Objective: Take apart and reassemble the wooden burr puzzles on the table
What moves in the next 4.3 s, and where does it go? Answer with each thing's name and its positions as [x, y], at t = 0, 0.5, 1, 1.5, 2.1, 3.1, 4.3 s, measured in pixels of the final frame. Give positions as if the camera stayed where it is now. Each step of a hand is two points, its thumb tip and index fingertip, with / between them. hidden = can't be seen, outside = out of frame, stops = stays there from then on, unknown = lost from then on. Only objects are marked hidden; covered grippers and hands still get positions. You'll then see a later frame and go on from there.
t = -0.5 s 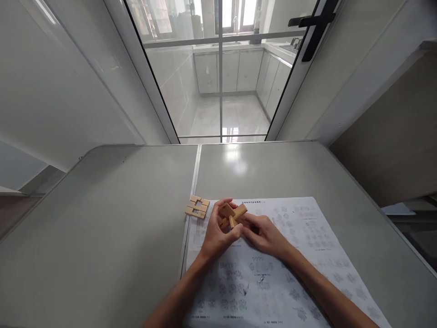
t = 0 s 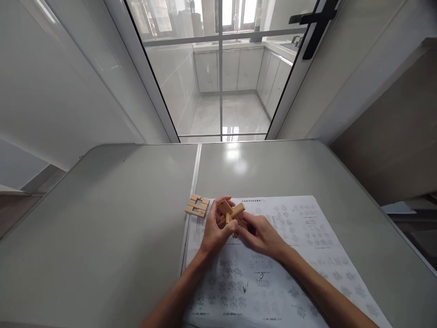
dark wooden slat with oval slot: [233, 213] [233, 213] [234, 216] [241, 201] [238, 199] [244, 206] [231, 195]
dark wooden slat with notched slot: [229, 219] [233, 216] [232, 219] [240, 207] [240, 203] [248, 210] [240, 215]
dark wooden slat with open notch: [225, 209] [229, 207] [228, 209] [236, 200] [239, 202] [245, 207] [233, 199]
left hand: [238, 223]/[232, 201] [244, 219]/[232, 199] [243, 222]/[233, 199] [230, 206]/[229, 196] [228, 209]/[230, 204] [231, 212]/[236, 209] [227, 205]/[225, 208]
right hand: [234, 227]/[238, 233] [236, 224]/[233, 227] [235, 226]/[237, 237] [242, 214]/[243, 222] [243, 214]/[251, 225] [248, 214]/[251, 193] [240, 225]/[240, 198]

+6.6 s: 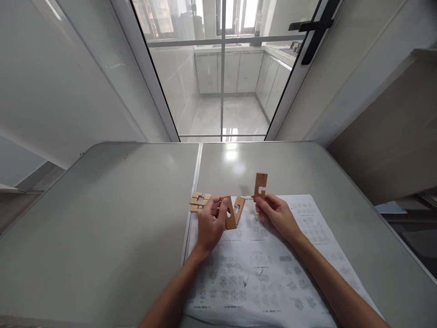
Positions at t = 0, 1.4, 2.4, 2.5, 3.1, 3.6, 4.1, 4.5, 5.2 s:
dark wooden slat with oval slot: [229, 212] [228, 209] hidden hidden hidden [202, 215] stops
dark wooden slat with open notch: [260, 187] [247, 218] [242, 221] [240, 223] [226, 229] [214, 235] stops
left hand: [227, 200]/[227, 205] [229, 205]/[228, 199] [248, 227]/[248, 209] [246, 228]/[248, 210] [214, 247]/[238, 236] [256, 253]/[270, 253] [261, 255]/[265, 263] stops
right hand: [257, 198]/[256, 205] [249, 205]/[247, 202] [250, 205]/[244, 202] [249, 206]/[244, 202] [248, 207]/[244, 203] [247, 207]/[243, 205] [244, 210]/[241, 212] [239, 213]/[237, 221] [238, 211]/[238, 222]

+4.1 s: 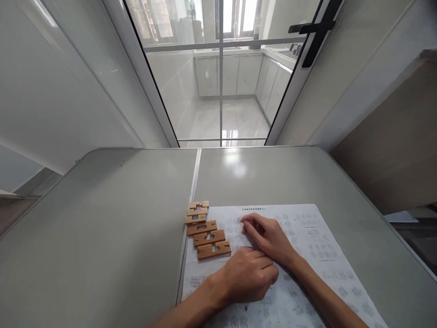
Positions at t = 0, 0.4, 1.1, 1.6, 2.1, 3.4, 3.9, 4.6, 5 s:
light wooden notched bar: [199, 204] [199, 204] [199, 204] [199, 204] [199, 204] hidden [197, 204] [196, 191] [244, 208]
light wooden notched bar: [197, 211] [197, 211] [197, 211] [197, 211] [197, 211] hidden [195, 212] [195, 201] [250, 225]
light wooden notched bar: [195, 220] [195, 220] [195, 220] [195, 220] [195, 220] hidden [193, 218] [195, 206] [248, 228]
left hand: [265, 273]/[268, 282] [264, 274]/[269, 283] [262, 274]/[269, 282] [262, 274]/[268, 281] [261, 274]/[269, 281] [211, 215]/[217, 218] [200, 217]/[195, 198] [201, 208]/[191, 190] [253, 230]/[244, 211]
right hand: [245, 223]/[242, 225] [240, 226]/[237, 235] [239, 224]/[239, 236] [239, 225]/[240, 237] [239, 225]/[239, 236] [239, 225]/[238, 235] [239, 226]/[239, 235] [241, 223]/[239, 232] [263, 207]/[255, 202]

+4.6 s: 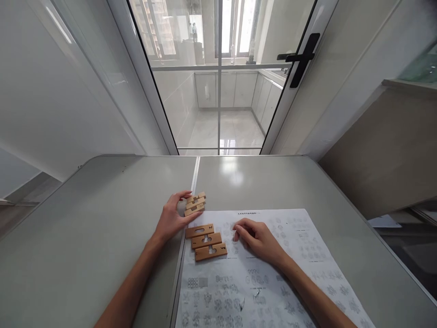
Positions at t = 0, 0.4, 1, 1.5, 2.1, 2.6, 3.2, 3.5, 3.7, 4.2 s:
light wooden notched bar: [196, 197] [241, 213] [242, 220] [241, 225] [236, 230] [236, 234] [235, 235] [229, 220] [229, 215] [217, 207]
light wooden notched bar: [195, 204] [244, 225] [248, 230] [247, 234] [245, 237] [240, 239] stops
light wooden notched bar: [195, 210] [244, 231] [245, 235] [251, 242] [251, 242] [251, 242] [251, 245] [249, 243] [250, 237] [254, 228]
left hand: [200, 212]/[192, 195] [248, 233]/[240, 214] [254, 240]/[245, 223] [245, 249]/[242, 215] [242, 251]/[246, 218] [239, 251]/[245, 220] [245, 257]/[240, 215] [234, 229]/[228, 203] [226, 216]/[231, 207] [222, 209]/[222, 216]
right hand: [237, 226]/[236, 235] [257, 210]/[250, 207] [257, 209]/[254, 211] [251, 214]/[250, 219] [250, 217]/[246, 220] [252, 221]/[253, 228] [254, 251]/[251, 236] [255, 249]/[255, 239] [258, 242]/[258, 234] [259, 234]/[259, 228]

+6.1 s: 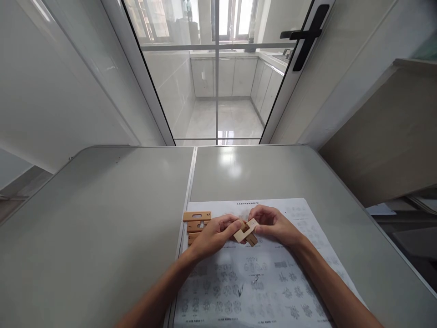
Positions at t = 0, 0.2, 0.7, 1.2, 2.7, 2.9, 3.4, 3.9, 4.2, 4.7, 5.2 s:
light wooden notched bar: [247, 231] [246, 234] [245, 234] [247, 236] [250, 231] [246, 224] [244, 224] stops
left hand: [244, 222]/[248, 230] [245, 225]/[248, 233] [246, 224]/[248, 234] [246, 227]/[251, 234] [254, 237]/[254, 237] [259, 252]/[251, 219] [258, 250]/[248, 219] stops
right hand: [254, 231]/[251, 222] [253, 235]/[251, 224] [253, 236]/[251, 226] [253, 236]/[252, 227] [252, 232]/[252, 225] [252, 226]/[256, 221] [250, 226]/[257, 222] stops

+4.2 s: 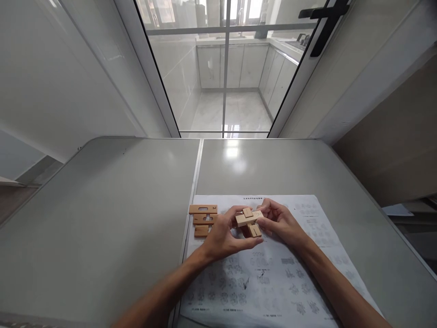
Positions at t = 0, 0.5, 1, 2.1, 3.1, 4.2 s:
light wooden notched bar: [252, 222] [251, 223] [251, 223] [229, 199] [236, 204] [246, 214]
light wooden notched bar: hidden hidden hidden [251, 212] [258, 202] [249, 212]
light wooden notched bar: [249, 218] [249, 218] [248, 218] [226, 194] [233, 200] [243, 208]
left hand: [264, 244]/[254, 213] [263, 245]/[253, 214] [263, 245]/[252, 213] [240, 208]/[228, 190] [247, 216]/[235, 194] [253, 230]/[246, 201]
right hand: [256, 220]/[265, 217] [256, 220]/[264, 218] [254, 219]/[261, 216] [250, 214]/[251, 215] [262, 207]/[249, 198] [255, 206]/[238, 216]

